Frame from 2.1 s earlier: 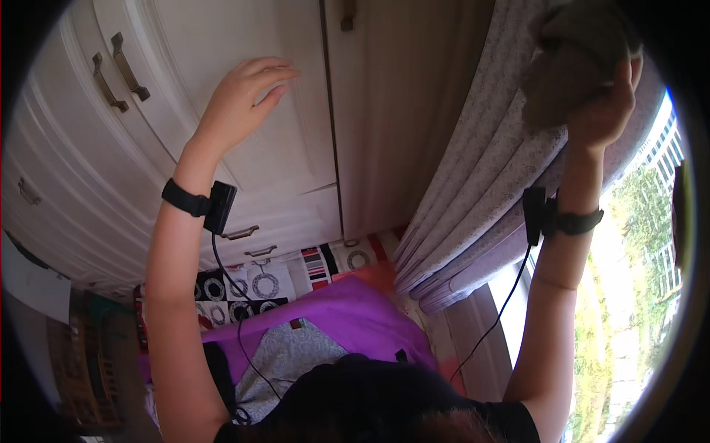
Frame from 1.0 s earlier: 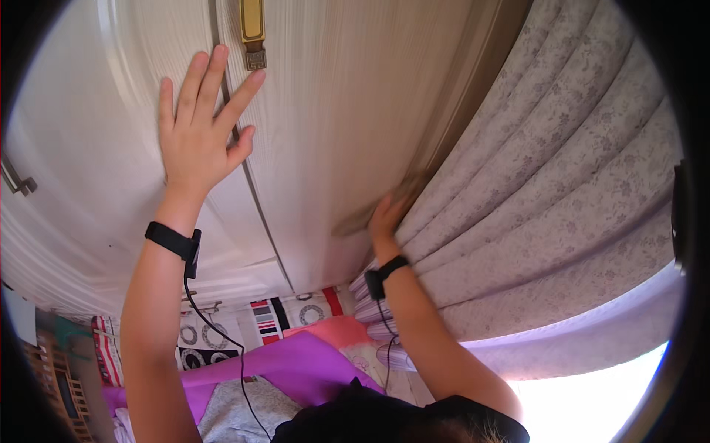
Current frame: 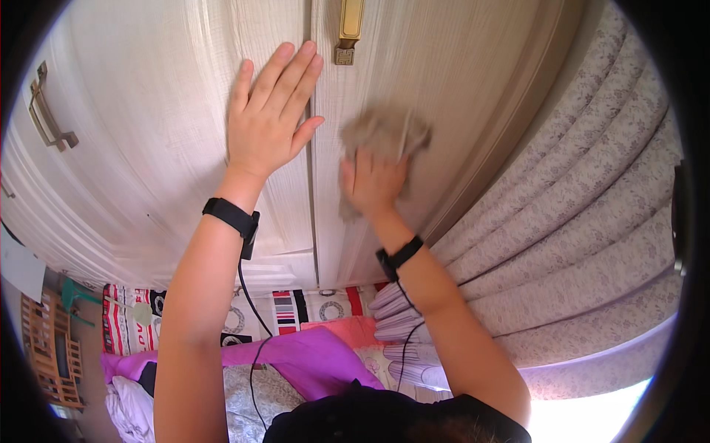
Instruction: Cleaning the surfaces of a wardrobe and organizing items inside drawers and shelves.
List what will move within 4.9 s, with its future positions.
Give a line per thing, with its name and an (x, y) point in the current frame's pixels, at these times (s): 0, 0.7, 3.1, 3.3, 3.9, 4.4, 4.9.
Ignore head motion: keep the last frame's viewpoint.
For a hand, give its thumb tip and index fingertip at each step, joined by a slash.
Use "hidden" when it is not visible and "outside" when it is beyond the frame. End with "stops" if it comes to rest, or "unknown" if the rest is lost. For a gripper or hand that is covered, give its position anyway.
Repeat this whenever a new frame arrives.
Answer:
grey-brown cleaning cloth: (384, 138) (334, 98) (481, 186) (449, 127) (356, 249) (375, 64) (328, 209)
left hand: (322, 116)/(320, 59) (310, 102)/(312, 52) unknown
right hand: (344, 160)/(357, 140) (363, 41)/(395, 5) (453, 196)/(457, 192) (440, 126)/(455, 118) (336, 224)/(342, 206) (314, 60)/(349, 31) (301, 223)/(323, 198)

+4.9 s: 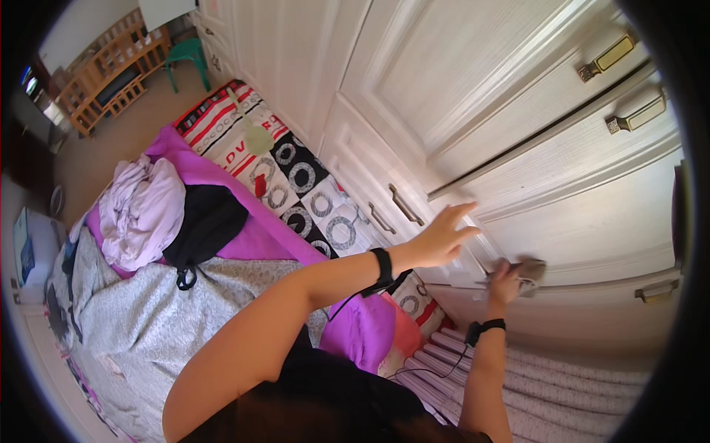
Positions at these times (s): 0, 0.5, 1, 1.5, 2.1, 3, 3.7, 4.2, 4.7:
grey-brown cleaning cloth: (524, 274) (646, 230) (458, 233) (486, 223) (495, 227) (438, 161) (386, 32) (429, 183) (337, 107)
left hand: (457, 244)/(480, 230) (479, 178)/(466, 133) (457, 190)/(458, 158) (509, 173)/(505, 168) (501, 181)/(498, 175) (444, 138)/(452, 132) (400, 34)/(380, 4) (443, 195)/(435, 166) (352, 109)/(335, 94)
right hand: (504, 262)/(525, 262) (629, 181)/(656, 181) (449, 244)/(452, 234) (477, 240)/(484, 231) (471, 238)/(481, 224) (546, 178)/(549, 157) (517, 168)/(541, 148) (518, 164)/(541, 144) (517, 169)/(544, 150)

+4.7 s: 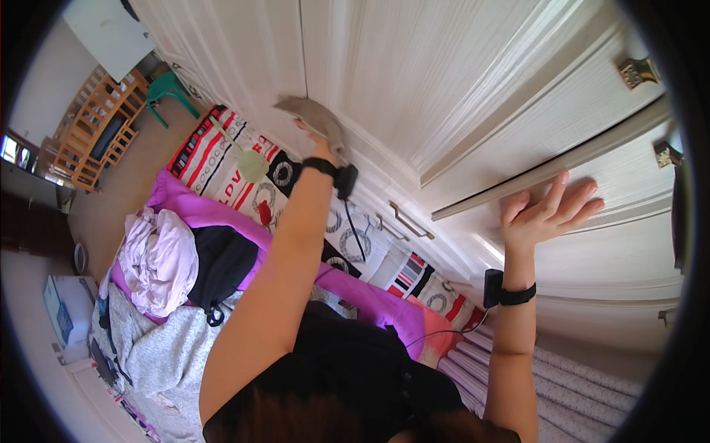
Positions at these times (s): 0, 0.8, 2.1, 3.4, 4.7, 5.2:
grey-brown cleaning cloth: (316, 120) (402, 212) (389, 282) (364, 300) (407, 280) (425, 284)
wide white drawer: (410, 219) (410, 219) (397, 247) (375, 255) (424, 283) (424, 283)
folded black garment: hidden hidden hidden (425, 253) (472, 313) (472, 309)
left hand: (333, 118)/(310, 105) (397, 201)/(394, 196) (354, 235)/(368, 238) (353, 284)/(362, 283) (360, 230)/(363, 210) (445, 266)/(439, 244)
right hand: (531, 191)/(565, 168) (533, 188)/(568, 165) (503, 194)/(532, 165) (467, 215)/(468, 195) (496, 357)/(497, 346) (497, 356)/(484, 346)

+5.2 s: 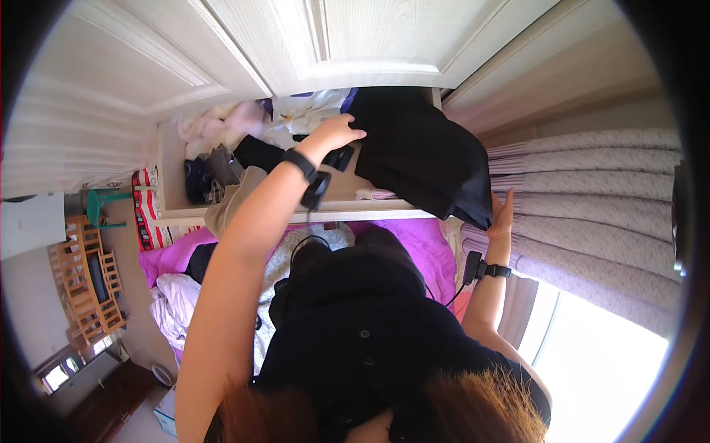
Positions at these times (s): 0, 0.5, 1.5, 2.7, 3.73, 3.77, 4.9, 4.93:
folded black garment: (427, 157) (431, 159) (171, 138) (200, 164) stops
white and purple plastic pack: (311, 109) (311, 109) (311, 109) (296, 128) (289, 146) (293, 147) (280, 135) (280, 135)
white and yellow baby socks: (377, 194) (377, 194) (377, 194) (377, 194) (377, 194) (377, 194) (361, 92) (358, 92)
left hand: (362, 138)/(346, 123) (378, 152)/(354, 136) (192, 186)/(177, 132) (271, 164)/(247, 119) (272, 165)/(275, 154) (274, 165)/(278, 155) (348, 102)/(364, 85) (343, 95)/(361, 79)
right hand: (501, 188)/(481, 185) (491, 188)/(489, 181) (189, 139)/(178, 149) (309, 148)/(316, 132) (372, 184)/(365, 168) (383, 185)/(376, 168) (423, 104)/(410, 70) (433, 90)/(424, 60)

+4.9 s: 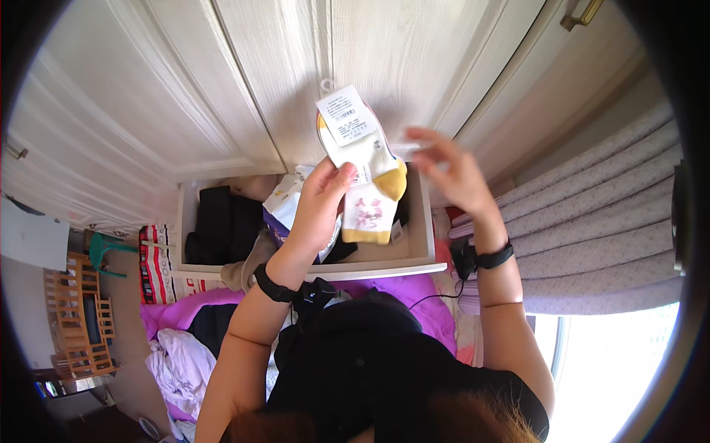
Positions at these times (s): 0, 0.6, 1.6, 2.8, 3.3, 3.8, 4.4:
white and yellow baby socks: (364, 166) (393, 168) (471, 214) (553, 17) outside hidden hidden
white wardrobe door with brass handle: (544, 100) (546, 101) (624, 208) (558, 220) stops
left hand: (353, 168)/(365, 156) (383, 163)/(392, 149) (478, 203)/(493, 197) (485, 102)/(503, 88) (489, 108)/(502, 90) (495, 112)/(502, 94) (504, 118)/(511, 103)
right hand: (419, 161)/(411, 138) (581, 6)/(579, 5) (653, 240)/(667, 258) (550, 22)/outside (552, 5)/outside outside outside

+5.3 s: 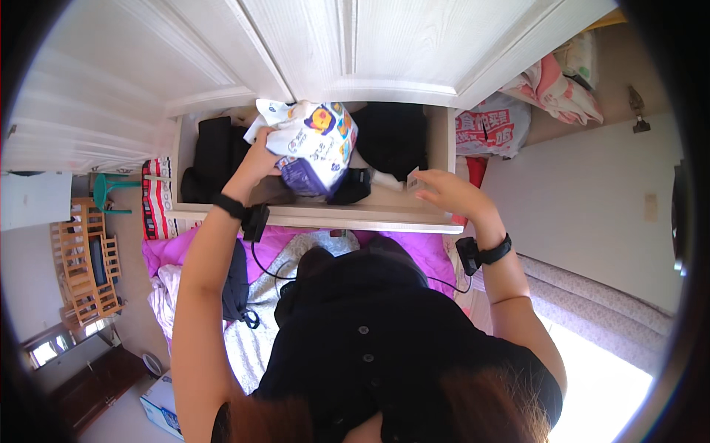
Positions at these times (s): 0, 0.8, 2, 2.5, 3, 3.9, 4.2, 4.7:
grey-brown cleaning cloth: (270, 194) (255, 200) (204, 199) (250, 206) (205, 205) (198, 196) (203, 156) (116, 169)
wide white drawer: (316, 183) (316, 183) (316, 183) (316, 183) (316, 183) (325, 170) (328, 147) (316, 128)
left hand: (293, 151)/(283, 134) (261, 185)/(242, 161) (189, 196)/(178, 194) (257, 207)/(242, 203) (181, 216)/(174, 207) (196, 200)/(209, 186) (202, 162)/(211, 147) (130, 186)/(123, 172)
right hand: (420, 196)/(415, 175) (407, 233)/(383, 202) (410, 231)/(396, 207) (412, 232)/(398, 209) (412, 232)/(401, 207) (495, 196)/(466, 186) (488, 153)/(450, 138) (474, 117)/(443, 105)

